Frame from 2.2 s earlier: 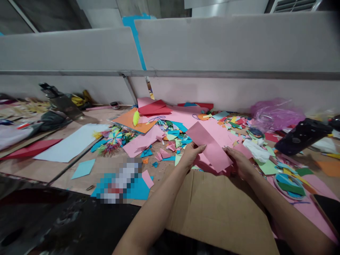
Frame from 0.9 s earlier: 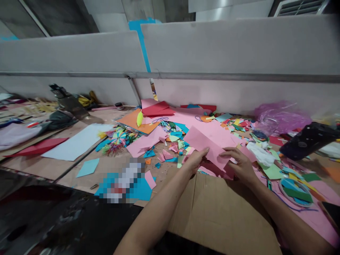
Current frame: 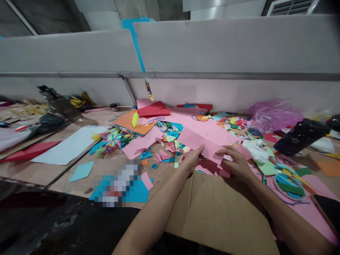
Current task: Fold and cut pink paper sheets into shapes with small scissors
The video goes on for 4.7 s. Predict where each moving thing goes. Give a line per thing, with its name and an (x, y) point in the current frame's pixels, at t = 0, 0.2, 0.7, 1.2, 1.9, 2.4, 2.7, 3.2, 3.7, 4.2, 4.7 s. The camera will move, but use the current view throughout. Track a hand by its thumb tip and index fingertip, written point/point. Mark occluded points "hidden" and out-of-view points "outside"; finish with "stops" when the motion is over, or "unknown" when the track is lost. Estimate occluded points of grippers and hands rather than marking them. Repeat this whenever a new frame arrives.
pink paper sheet: (203, 146) (204, 145) (202, 148) (203, 149) (204, 150) (205, 151) (205, 149) (204, 146) (209, 148) (222, 146) (222, 151)
left hand: (206, 146)/(206, 149) (213, 153)/(211, 150) (217, 155)/(219, 158) (220, 158)/(221, 160) (220, 157)/(220, 164) (216, 154)/(217, 160) (217, 153)/(218, 161) (217, 152)/(217, 161) (216, 159)/(213, 164) (215, 152)/(212, 159) (214, 152)/(211, 158)
right hand: (224, 159)/(217, 154) (222, 158)/(218, 156) (222, 152)/(225, 154) (222, 152)/(225, 155) (224, 151)/(226, 150) (219, 156)/(216, 157) (223, 152)/(223, 155) (231, 146)/(233, 151) (221, 156)/(223, 156) (220, 156)/(218, 151) (220, 155)/(219, 151)

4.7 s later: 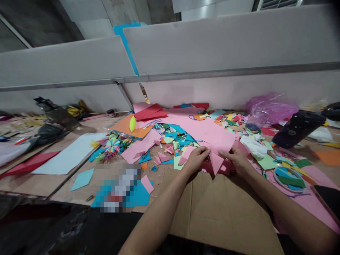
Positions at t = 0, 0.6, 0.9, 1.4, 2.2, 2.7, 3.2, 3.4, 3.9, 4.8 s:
pink paper sheet: (219, 149) (223, 156) (223, 157) (222, 155) (224, 147) (228, 147) (226, 144) (221, 142) (225, 144) (226, 143)
right hand: (218, 153)/(217, 149) (223, 151)/(223, 152) (223, 151)/(222, 153) (222, 151)/(221, 150) (217, 154)/(214, 150) (218, 150)/(217, 154) (219, 150)/(217, 152) (220, 151)/(223, 154) (218, 152)/(220, 156) (219, 151)/(217, 153)

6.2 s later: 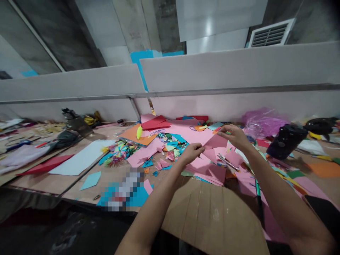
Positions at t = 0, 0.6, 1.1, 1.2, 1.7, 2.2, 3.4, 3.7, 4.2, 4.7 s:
pink paper sheet: (209, 137) (206, 132) (207, 135) (207, 135) (222, 147) (207, 137) (206, 139) (208, 140) (209, 141) (212, 143)
small scissors: (227, 162) (227, 162) (227, 162) (227, 162) (227, 162) (227, 162) (221, 158) (226, 151) stops
left hand: (205, 148)/(200, 153) (204, 142)/(202, 150) (203, 147)/(201, 153) (203, 146)/(201, 153) (200, 146)/(205, 149) (203, 145)/(201, 147) (205, 146)/(202, 147) (205, 148)/(203, 147) (205, 148)/(203, 148) (208, 149)/(206, 149)
right hand: (218, 132)/(220, 134) (206, 140)/(210, 142) (204, 144)/(210, 145) (205, 144)/(209, 144) (217, 143)/(212, 146) (209, 145)/(206, 140) (229, 159)/(228, 160) (229, 152)/(233, 156) (232, 150)/(229, 154) (230, 151)/(227, 156)

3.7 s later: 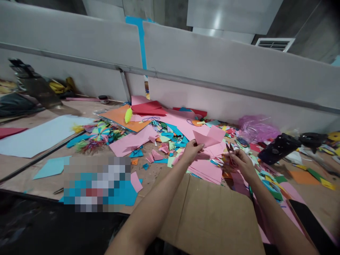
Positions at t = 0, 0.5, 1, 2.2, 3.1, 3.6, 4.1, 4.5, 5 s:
pink paper sheet: (209, 137) (211, 138) (215, 141) (217, 144) (217, 143) (217, 144) (217, 145) (218, 146) (218, 148)
left hand: (205, 145)/(202, 144) (207, 145)/(203, 144) (210, 147)/(206, 146) (211, 149)/(207, 147) (210, 150)/(207, 148) (210, 150)/(207, 148) (211, 151)/(208, 149) (212, 153)/(210, 150) (212, 154)/(211, 151)
right hand: (230, 153)/(232, 157) (233, 151)/(228, 155) (232, 152)/(226, 157) stops

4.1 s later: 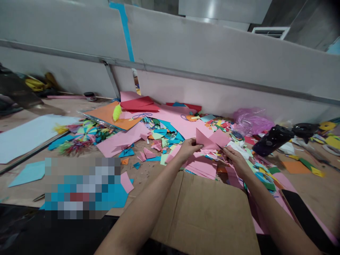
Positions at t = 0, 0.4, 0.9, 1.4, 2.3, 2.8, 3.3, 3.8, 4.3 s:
pink paper sheet: (211, 140) (212, 141) (212, 143) (212, 145) (207, 144) (211, 147) (218, 160) (216, 148) (203, 134)
left hand: (205, 146)/(202, 144) (206, 148)/(204, 145) (206, 149)/(205, 146) (207, 151)/(206, 148) (206, 149)/(204, 148) (205, 148)/(210, 148) (213, 151)/(213, 151) (215, 151)/(209, 154) (204, 141)/(200, 147)

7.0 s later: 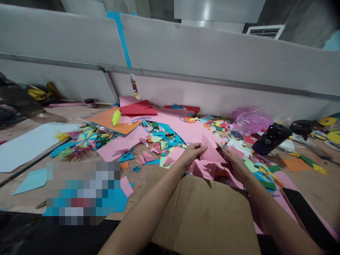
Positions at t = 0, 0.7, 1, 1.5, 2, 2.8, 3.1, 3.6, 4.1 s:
pink paper sheet: (211, 151) (214, 153) (214, 154) (214, 154) (216, 158) (210, 152) (211, 155) (216, 151) (214, 148)
left hand: (209, 147)/(205, 151) (211, 150)/(205, 152) (213, 150)/(206, 153) (213, 151)/(206, 153) (214, 154)/(208, 157) (208, 149)/(203, 152) (209, 151)/(202, 154) (215, 156)/(208, 161) (213, 153)/(206, 158)

